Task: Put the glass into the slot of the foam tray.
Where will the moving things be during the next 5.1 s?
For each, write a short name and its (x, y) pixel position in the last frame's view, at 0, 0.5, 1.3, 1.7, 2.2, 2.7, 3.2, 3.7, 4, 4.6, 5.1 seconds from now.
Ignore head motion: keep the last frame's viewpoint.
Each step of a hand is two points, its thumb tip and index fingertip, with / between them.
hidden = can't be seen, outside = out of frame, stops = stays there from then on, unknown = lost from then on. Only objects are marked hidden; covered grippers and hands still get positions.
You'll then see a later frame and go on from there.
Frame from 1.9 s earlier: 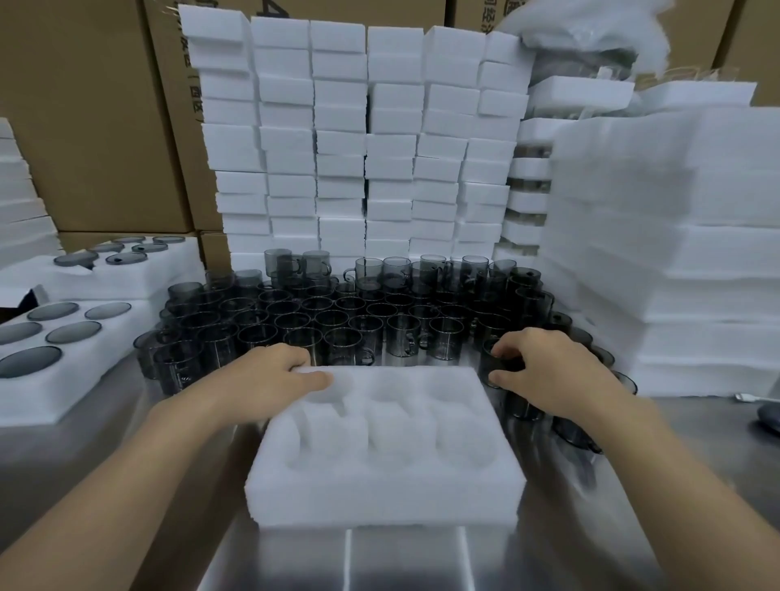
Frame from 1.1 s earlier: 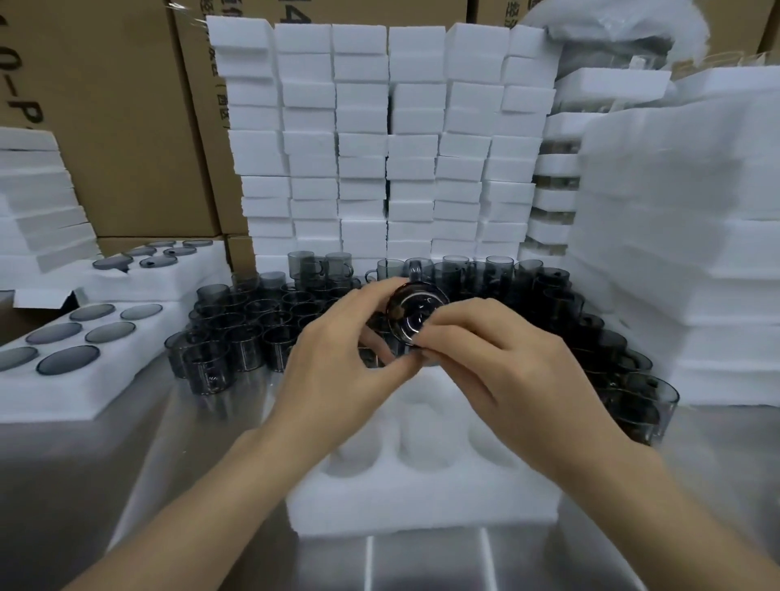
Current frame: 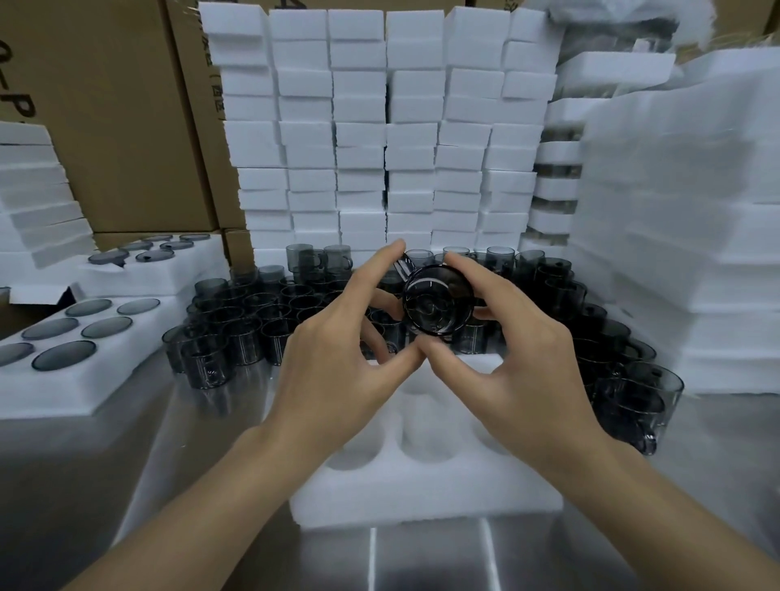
white six-slot foam tray: (427, 445) (427, 445) (427, 445) (427, 445) (427, 445) (427, 445) (427, 445) (427, 445) (427, 445) (412, 442) (389, 429)
smoky glass cup with handle: (436, 300) (457, 305) (432, 283) (436, 284) (446, 285) (442, 291) (428, 292) (440, 298) (437, 296) (479, 336) (463, 394)
left hand: (426, 344)/(399, 244) (444, 345)/(428, 265) (423, 314)/(400, 249) (427, 318)/(409, 247) (385, 341)/(426, 280) (424, 310)/(417, 268) (386, 297)/(426, 282) (403, 275)/(444, 296) (397, 291)/(434, 303) (418, 415)/(435, 358) (392, 409)/(409, 360)
right hand: (427, 337)/(455, 255) (484, 262)/(441, 277) (448, 314)/(453, 248) (450, 316)/(452, 249) (431, 326)/(463, 254) (446, 328)/(460, 255) (432, 333)/(459, 260) (436, 339)/(447, 254) (439, 311)/(434, 271) (452, 328)/(466, 315) (421, 400)/(426, 370)

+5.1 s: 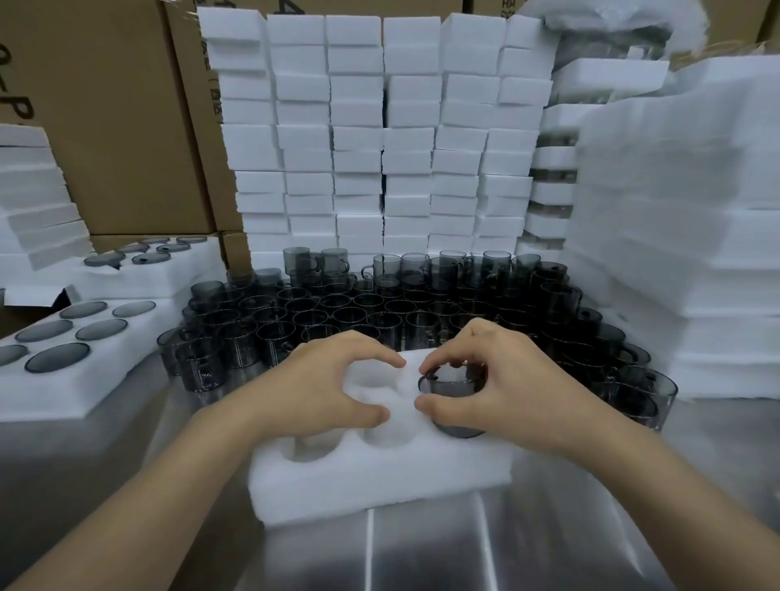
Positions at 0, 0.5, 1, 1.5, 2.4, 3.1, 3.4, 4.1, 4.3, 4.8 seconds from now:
white six-slot foam tray: (383, 433) (384, 432) (384, 432) (382, 433) (389, 440) (401, 444) stops
smoky glass cup with handle: (455, 397) (451, 398) (452, 413) (470, 422) stops
smoky glass cup with handle: hidden hidden hidden hidden (557, 297) (444, 317) (438, 310) (454, 289) (463, 295) (458, 276)
left hand: (387, 413)/(404, 363) (392, 413)/(407, 363) (390, 409)/(406, 363) (391, 408)/(407, 367) (400, 411)/(422, 378) (411, 334)/(414, 313) (428, 342)/(413, 301) (417, 318)/(398, 251) (420, 322)/(409, 253) (416, 325)/(413, 256)
right hand: (415, 404)/(420, 373) (427, 412)/(417, 378) (428, 419)/(445, 396) (520, 325)/(526, 337) (557, 307)/(558, 307) (428, 355)/(447, 315) (437, 348)/(461, 276) (433, 331)/(489, 264) (436, 327)/(474, 259) (451, 306)/(458, 265)

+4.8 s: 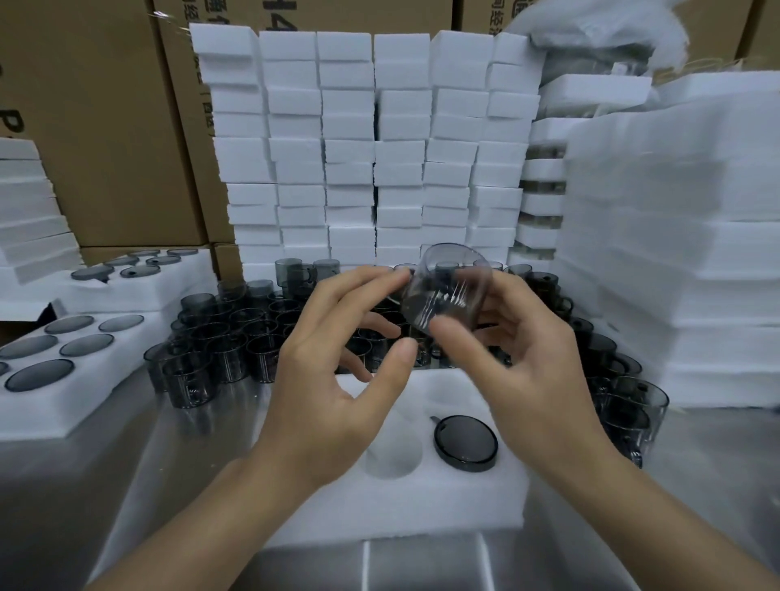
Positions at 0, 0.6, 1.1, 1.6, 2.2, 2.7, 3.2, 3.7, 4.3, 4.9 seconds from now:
smoky glass cup with handle: (446, 290) (443, 306) (421, 310) (418, 315) (419, 324) (403, 354) (390, 430) (391, 434) (392, 446) (393, 439)
left hand: (405, 341)/(401, 271) (407, 333)/(398, 275) (423, 350)/(401, 270) (381, 314)/(405, 291) (385, 312)/(425, 315) (388, 353)/(401, 317) (361, 445)/(395, 398) (373, 393)/(377, 397) (377, 417)/(395, 390) (384, 410)/(399, 393)
right hand: (439, 321)/(447, 278) (459, 308)/(424, 300) (426, 348)/(452, 270) (418, 351)/(447, 288) (412, 360)/(428, 296) (407, 385)/(405, 324) (403, 442)/(418, 434) (399, 458)/(412, 444) (375, 459)/(391, 422) (360, 447)/(387, 407)

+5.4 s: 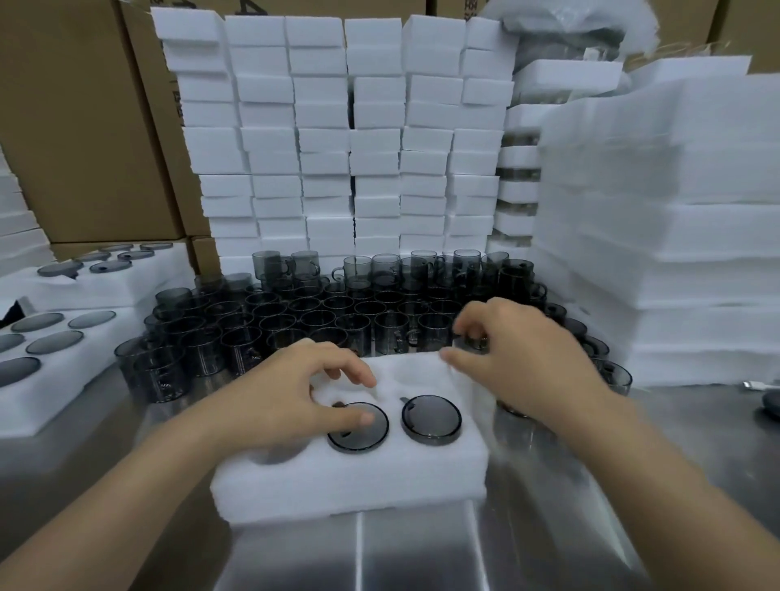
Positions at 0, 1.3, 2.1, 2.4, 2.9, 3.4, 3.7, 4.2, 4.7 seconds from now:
smoky glass cup with handle: hidden (383, 322) (403, 300) (397, 296) (367, 247) (382, 277) (391, 286) (382, 277) (396, 305)
left hand: (371, 420)/(377, 386) (405, 367)/(384, 294) (382, 339)/(364, 264) (383, 329)/(356, 261) (375, 289)/(328, 233) (324, 287)/(357, 269) (339, 289)/(349, 254) (373, 316)/(344, 239) (383, 336)/(368, 267)
right hand: (436, 347)/(452, 333) (414, 317)/(407, 271) (390, 336)/(416, 265) (395, 336)/(409, 251) (404, 308)/(423, 217) (387, 300)/(403, 287) (422, 262)/(397, 281) (378, 328)/(398, 244) (385, 338)/(398, 261)

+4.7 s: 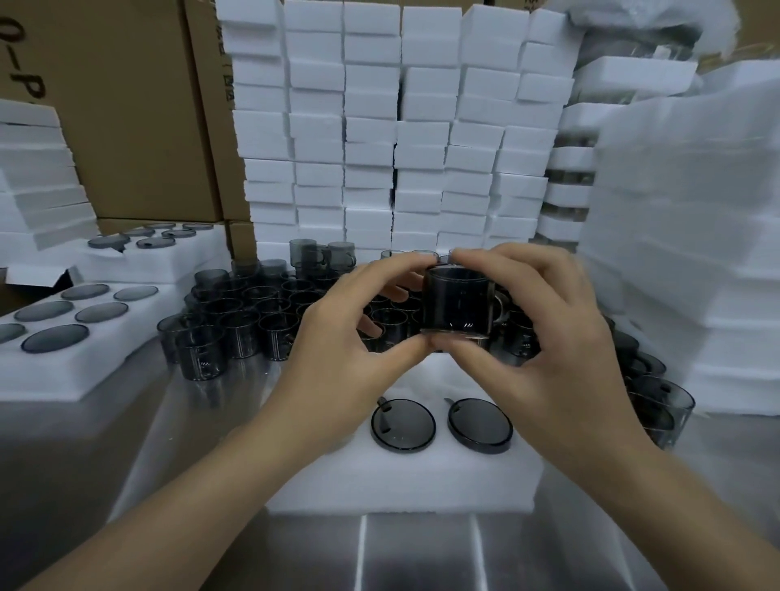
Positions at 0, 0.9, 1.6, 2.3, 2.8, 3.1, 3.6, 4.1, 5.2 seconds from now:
white six-slot foam tray: (403, 434) (403, 434) (403, 434) (403, 434) (403, 434) (403, 434) (403, 434) (403, 434) (417, 414)
smoky glass cup with handle: (457, 301) (448, 274) (269, 426) (265, 430) (242, 436) (212, 440) (229, 431) (235, 435) (321, 411)
left hand: (440, 333)/(430, 259) (438, 324)/(439, 276) (297, 428)/(350, 374) (299, 435)/(349, 378) (307, 452)/(361, 395) (303, 446)/(346, 390) (309, 439)/(352, 389) (306, 395)/(321, 388) (362, 369)/(367, 371)
right hand: (443, 335)/(464, 254) (450, 315)/(475, 241) (372, 439)/(379, 340) (376, 431)/(378, 350) (375, 430)/(374, 367) (343, 463)/(317, 397) (346, 465)/(321, 406) (343, 473)/(305, 420) (357, 449)/(346, 389)

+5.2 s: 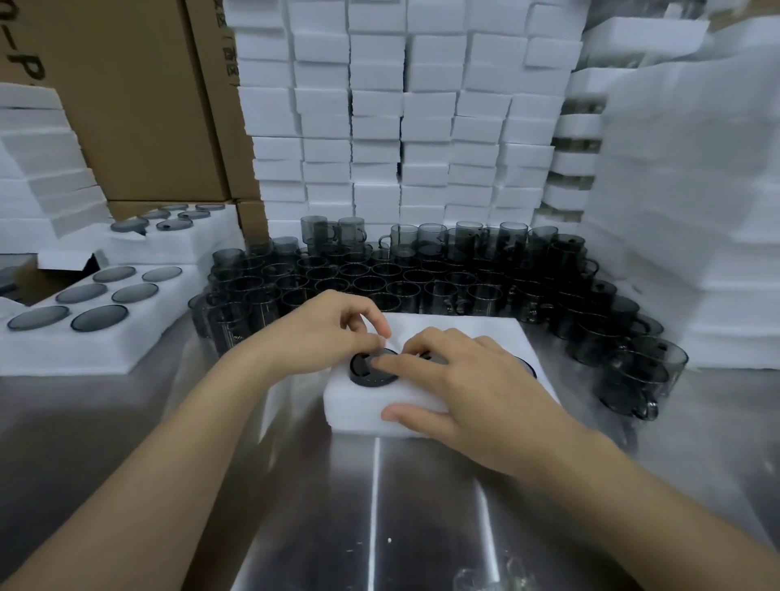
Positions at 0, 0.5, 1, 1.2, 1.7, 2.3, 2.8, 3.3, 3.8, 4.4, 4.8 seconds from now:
smoky glass cup with handle: (373, 367) (419, 375) (419, 375) (419, 375) (419, 375) (419, 375) (419, 375) (419, 375) (419, 375) (419, 375) hidden
smoky glass cup with handle: (631, 385) (631, 385) (597, 301) (512, 270) (444, 268) (458, 285) (473, 258) (471, 230) (485, 227) (468, 230) (475, 216)
left hand: (384, 337)/(389, 339) (400, 328)/(406, 324) (399, 325)/(408, 324) (439, 328)/(438, 280) (448, 307)/(421, 252) (491, 321)/(433, 254) (457, 298)/(444, 210) (446, 272)/(430, 202) (435, 264)/(427, 189) (454, 270)/(424, 171) (458, 264)/(421, 170)
right hand: (387, 405)/(372, 355) (566, 336)/(598, 341) (575, 315)/(577, 307) (512, 279)/(525, 278) (465, 303)/(471, 265) (442, 325)/(466, 243) (467, 305)/(518, 195) (510, 266)/(519, 222) (511, 267)/(542, 226) (505, 273)/(522, 249) (513, 267)/(523, 240)

